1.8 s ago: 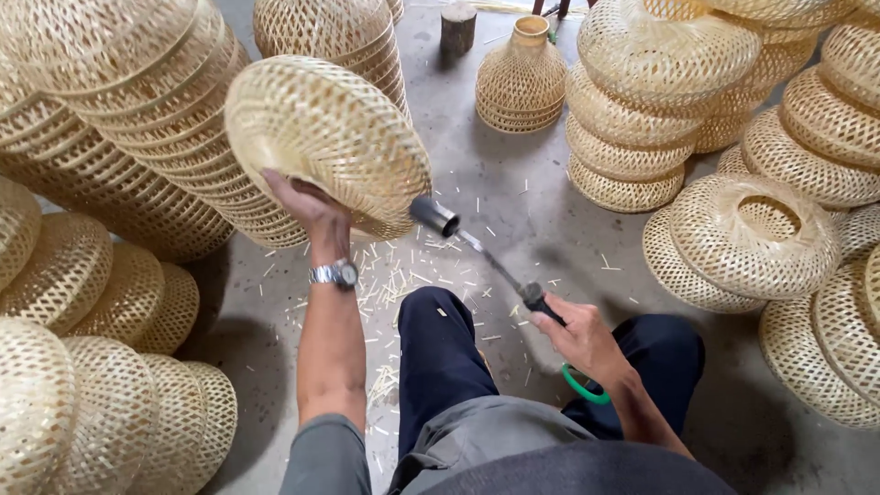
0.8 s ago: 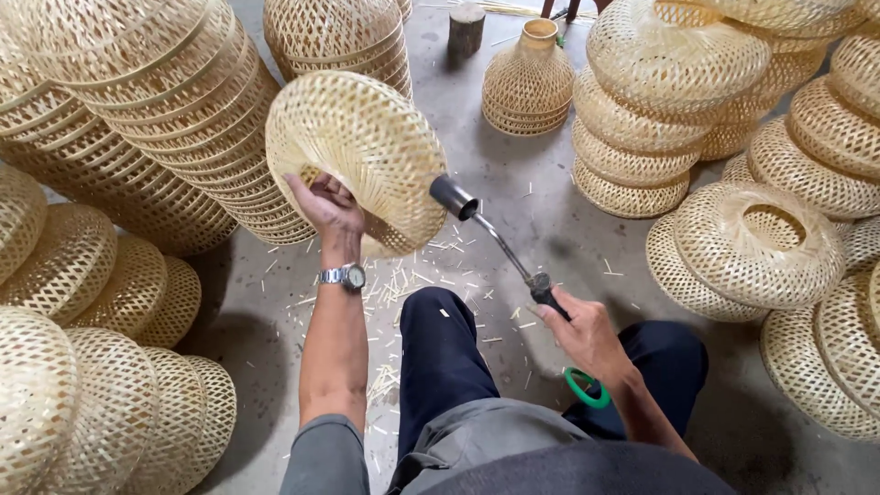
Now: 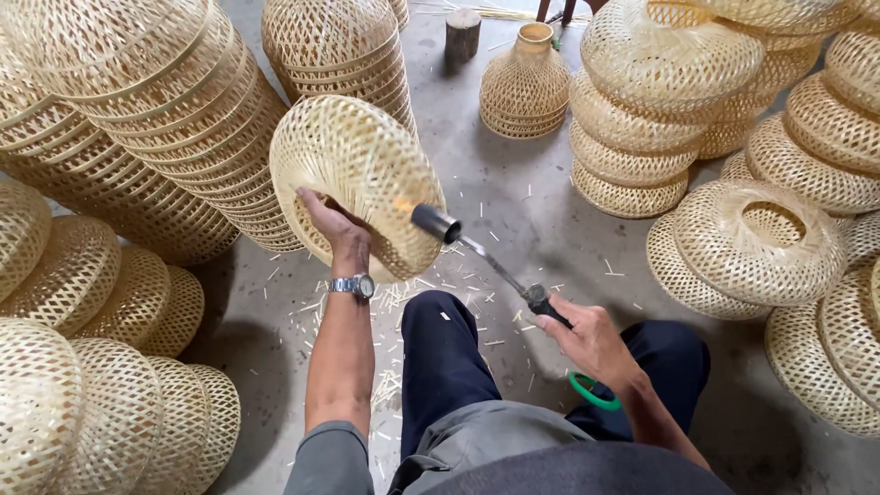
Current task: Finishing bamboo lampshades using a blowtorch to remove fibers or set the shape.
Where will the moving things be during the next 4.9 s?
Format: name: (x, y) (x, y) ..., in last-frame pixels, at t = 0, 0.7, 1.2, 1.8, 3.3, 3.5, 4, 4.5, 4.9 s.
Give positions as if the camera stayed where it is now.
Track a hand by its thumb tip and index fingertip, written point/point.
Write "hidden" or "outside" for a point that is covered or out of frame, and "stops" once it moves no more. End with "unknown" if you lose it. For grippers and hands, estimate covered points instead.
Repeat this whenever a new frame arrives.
round woven bamboo lampshade: (356, 186) (347, 184) (339, 220) (337, 198) (308, 187) (304, 182) (318, 186) (336, 183) (349, 180)
blowtorch with green hose: (495, 267) (486, 258) (489, 256) (509, 247) (486, 237) (504, 215) (518, 180) (531, 148) (515, 141)
left hand: (295, 193)/(321, 172) (307, 198)/(318, 173) (318, 196)/(326, 188) (342, 183)/(338, 170) (355, 214)/(344, 213) (363, 226)/(350, 221) (385, 256)/(364, 257) (392, 273)/(386, 267) (382, 276)/(380, 272)
right hand: (541, 321)/(541, 290) (521, 319)/(529, 290) (521, 308)/(531, 281) (542, 304)/(547, 280) (544, 284)/(541, 256) (557, 266)/(552, 238) (582, 232)/(571, 207) (599, 198)/(587, 172) (588, 186)/(583, 165)

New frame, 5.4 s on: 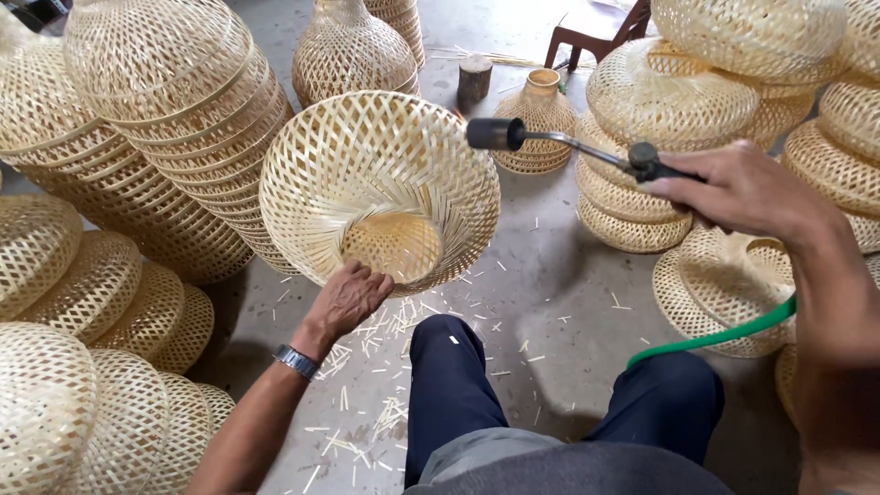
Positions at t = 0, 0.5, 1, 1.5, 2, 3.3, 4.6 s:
round woven bamboo lampshade: (380, 193) (387, 196) (373, 227) (333, 260) (306, 245) hidden hidden
blowtorch with green hose: (583, 147) (560, 125) (614, 165) (576, 180) (573, 189) (546, 176) (532, 160)
left hand: (378, 289)/(380, 281) (370, 289)/(368, 282) (334, 297)/(340, 264) (264, 275)/(292, 248) (312, 307)/(332, 284) unknown
right hand: (645, 186)/(646, 169) (636, 159)/(637, 142) (698, 196)/(696, 206) (653, 210)/(653, 224) (645, 217)/(646, 238) (610, 208)/(614, 225) (601, 188)/(604, 204)

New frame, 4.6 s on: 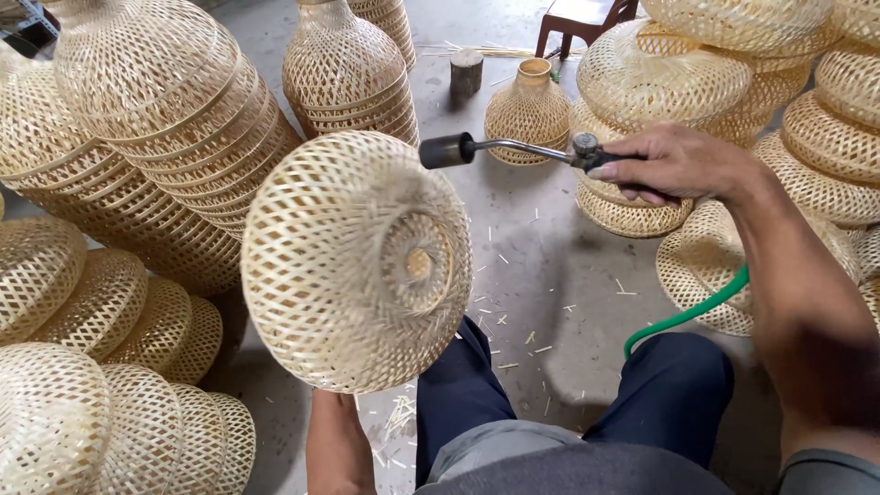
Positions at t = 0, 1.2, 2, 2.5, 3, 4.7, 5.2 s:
round woven bamboo lampshade: hidden hidden hidden hidden (357, 241) (335, 219) hidden
blowtorch with green hose: (529, 148) (525, 218) (524, 219) (523, 172) (504, 156) (506, 252) (502, 210)
right hand: (599, 174)/(603, 191) (584, 238)/(588, 243) (588, 234)/(579, 227) (577, 203)/(584, 212) (574, 185)/(573, 200) (583, 271)/(569, 251) (570, 233)/(569, 230)

